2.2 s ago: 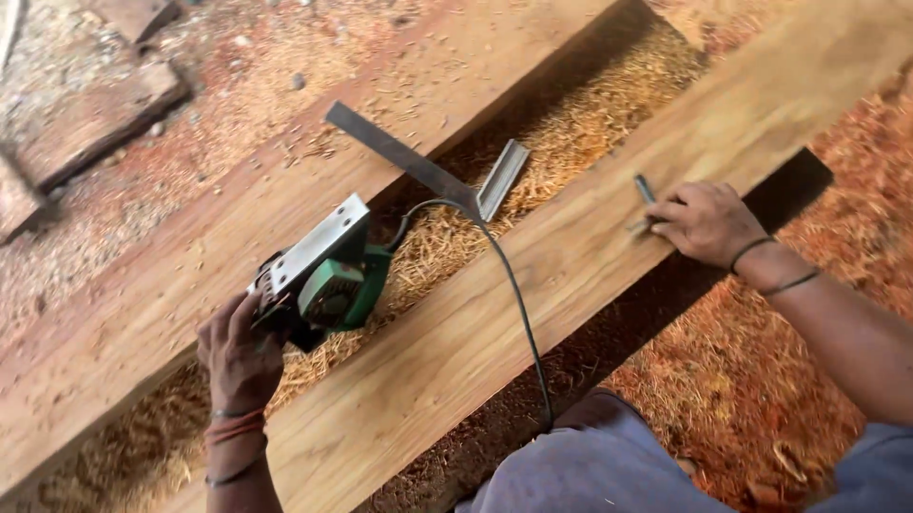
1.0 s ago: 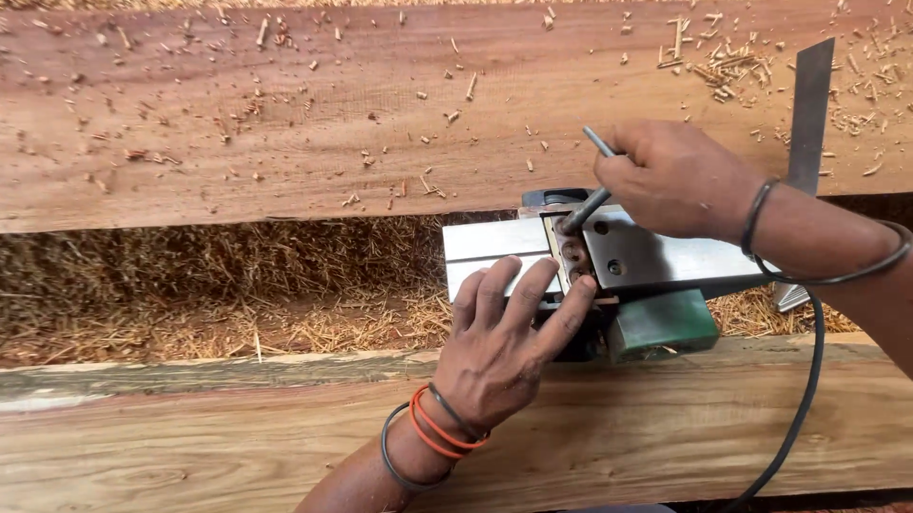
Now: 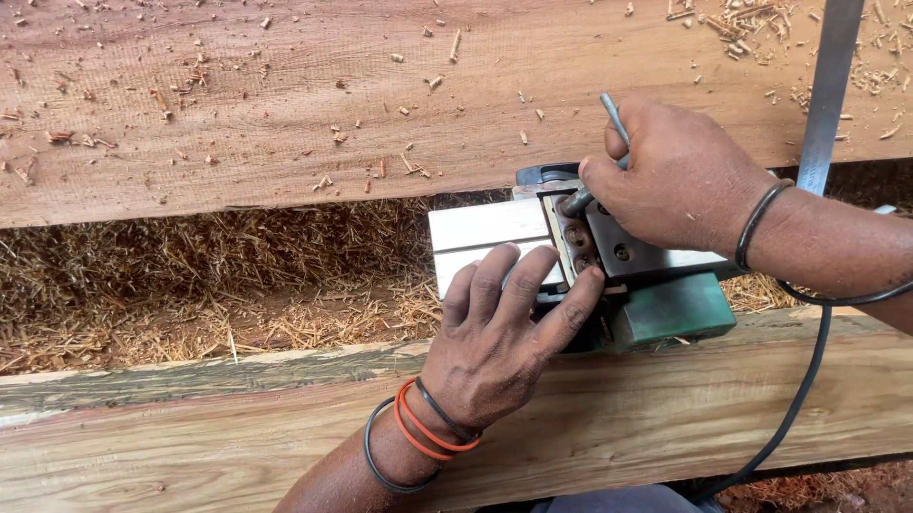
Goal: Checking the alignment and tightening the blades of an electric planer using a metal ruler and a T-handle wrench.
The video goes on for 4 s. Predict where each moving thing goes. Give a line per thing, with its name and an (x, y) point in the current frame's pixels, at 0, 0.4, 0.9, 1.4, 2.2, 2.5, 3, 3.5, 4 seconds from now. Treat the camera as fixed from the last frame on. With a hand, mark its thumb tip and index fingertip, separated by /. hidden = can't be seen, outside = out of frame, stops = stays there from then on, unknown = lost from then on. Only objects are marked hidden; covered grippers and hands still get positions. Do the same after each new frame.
metal T-handle socket wrench: (592, 188) (596, 183) (623, 171) (612, 216) (605, 218) (605, 217) (607, 219) (619, 209) (621, 246)
left hand: (544, 313)/(592, 266) (541, 312)/(590, 267) (543, 310)/(591, 270) (542, 315)/(587, 272) (554, 311)/(587, 267) (558, 315)/(590, 267) (555, 314)/(591, 269) (549, 312)/(593, 274) (554, 319)/(588, 287)
right hand: (603, 168)/(632, 172) (598, 170)/(623, 173) (612, 153)/(650, 165) (607, 193)/(644, 205) (610, 190)/(648, 241) (611, 188)/(652, 210) (614, 190)/(649, 206) (615, 186)/(648, 193) (618, 226)/(659, 231)

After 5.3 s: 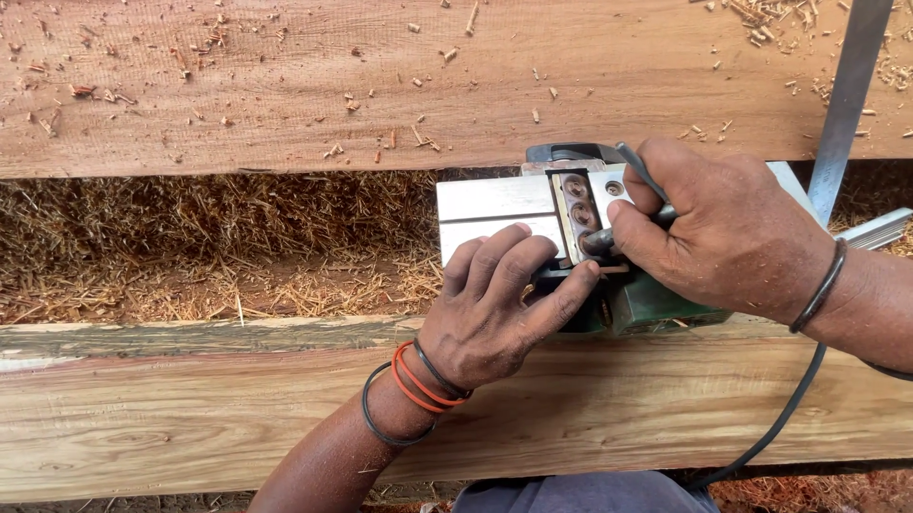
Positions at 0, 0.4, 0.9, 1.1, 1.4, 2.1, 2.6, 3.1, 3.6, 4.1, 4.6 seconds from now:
metal T-handle socket wrench: (622, 232) (623, 232) (683, 203) (726, 120) (724, 86) (721, 87) (708, 82) stops
right hand: (625, 211)/(650, 207) (626, 215)/(648, 211) (662, 192)/(691, 186) (706, 115)/(714, 120) (713, 77)/(730, 68) (704, 106)/(763, 89) (731, 90)/(763, 51) (582, 180)/(598, 179) (590, 186)/(602, 180) stops

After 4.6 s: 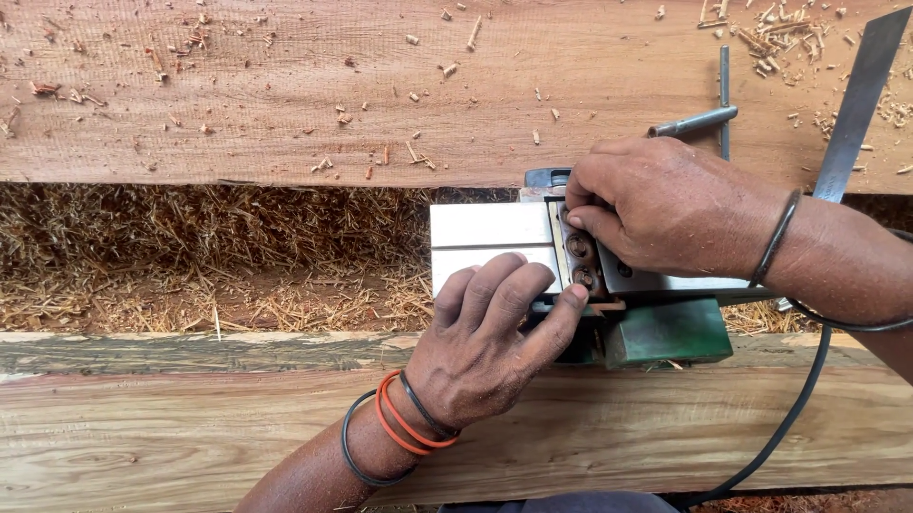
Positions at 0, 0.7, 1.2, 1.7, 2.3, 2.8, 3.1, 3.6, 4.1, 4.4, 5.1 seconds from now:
metal T-handle socket wrench: (705, 120) (708, 118) (614, 184) (608, 190) (601, 197) (602, 198) (602, 190) (604, 184) (621, 168) (610, 220) (610, 223)
right hand: (584, 214)/(590, 209) (735, 136)/(736, 104) (621, 169)/(621, 176) (617, 165)/(632, 196) (604, 174)/(641, 213) (600, 181)/(660, 229) (607, 184)/(645, 189) (618, 179)/(622, 178) (647, 174)/(632, 172) (621, 206)/(665, 244) (620, 207)/(632, 228)

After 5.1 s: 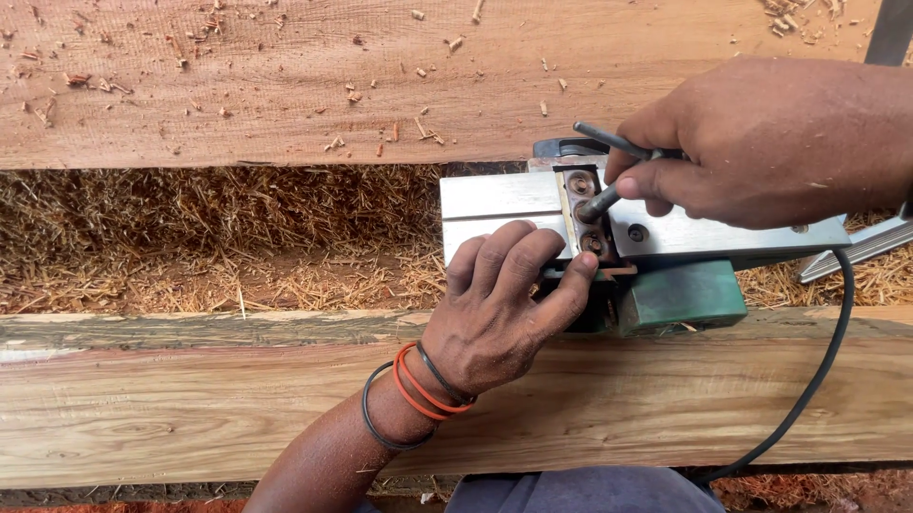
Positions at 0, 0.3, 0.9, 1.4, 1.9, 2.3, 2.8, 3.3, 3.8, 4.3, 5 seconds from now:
metal T-handle socket wrench: (621, 188) (651, 199) (635, 220) (633, 221) (632, 222) (675, 160) (734, 67) stops
left hand: (559, 293)/(590, 258) (554, 287)/(588, 264) (560, 293)/(586, 265) (558, 293)/(584, 265) (561, 294)/(583, 266) (560, 291)/(583, 263) (563, 290)/(597, 246) (557, 293)/(600, 246) (593, 310)/(593, 217) (591, 276)/(564, 157) (583, 277)/(560, 165)
right hand: (632, 174)/(647, 196) (653, 181)/(683, 212) (651, 211)/(678, 247) (651, 214)/(664, 225) (648, 218)/(677, 230) (704, 150)/(690, 162) (710, 83)/(766, 39) (615, 266)/(586, 178) (611, 262)/(599, 182) (625, 265)/(612, 159) (616, 268)/(603, 188)

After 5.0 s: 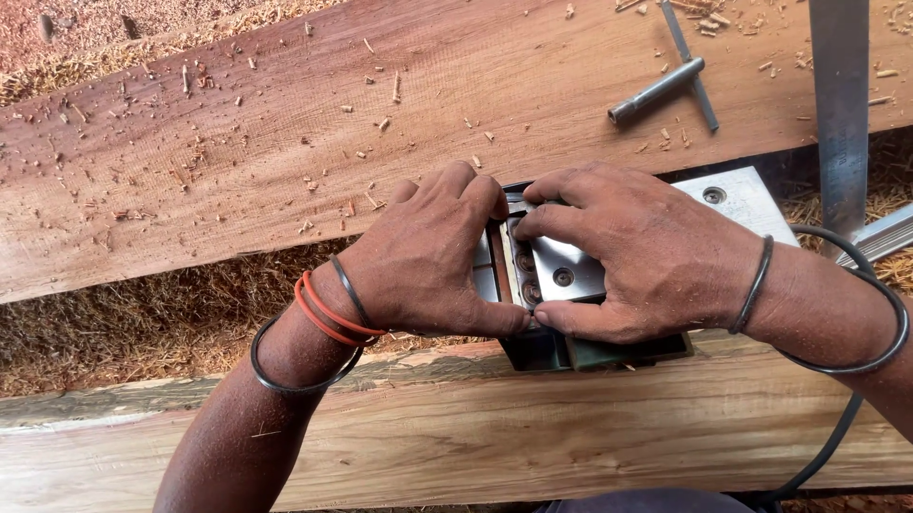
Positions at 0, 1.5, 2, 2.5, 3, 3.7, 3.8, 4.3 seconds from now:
green and silver electric planer: (559, 278) (554, 270) (548, 272) (544, 273) (541, 274) (544, 280) stops
left hand: (521, 323)/(486, 221) (504, 309)/(479, 219) (497, 310)/(468, 229) (494, 309)/(465, 229) (492, 308)/(461, 231) (498, 318)/(466, 227) stops
right hand: (545, 313)/(528, 236) (533, 228)/(544, 217) (535, 262)/(548, 243) (530, 261)/(549, 256) (536, 296)/(556, 290) (541, 319)/(519, 217) stops

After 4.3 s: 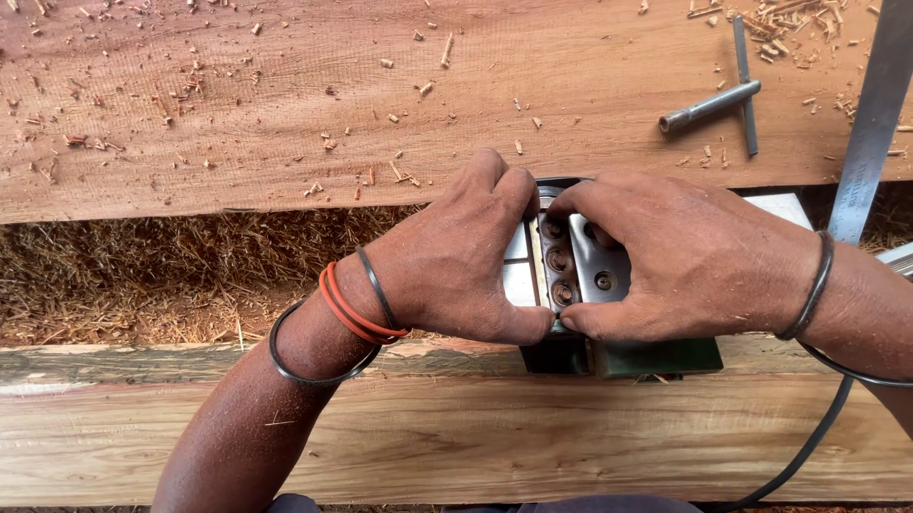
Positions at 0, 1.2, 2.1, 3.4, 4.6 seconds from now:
right hand: (583, 316)/(568, 212) (579, 321)/(569, 224) (574, 314)/(573, 231) (577, 318)/(561, 227) (604, 322)/(573, 208)

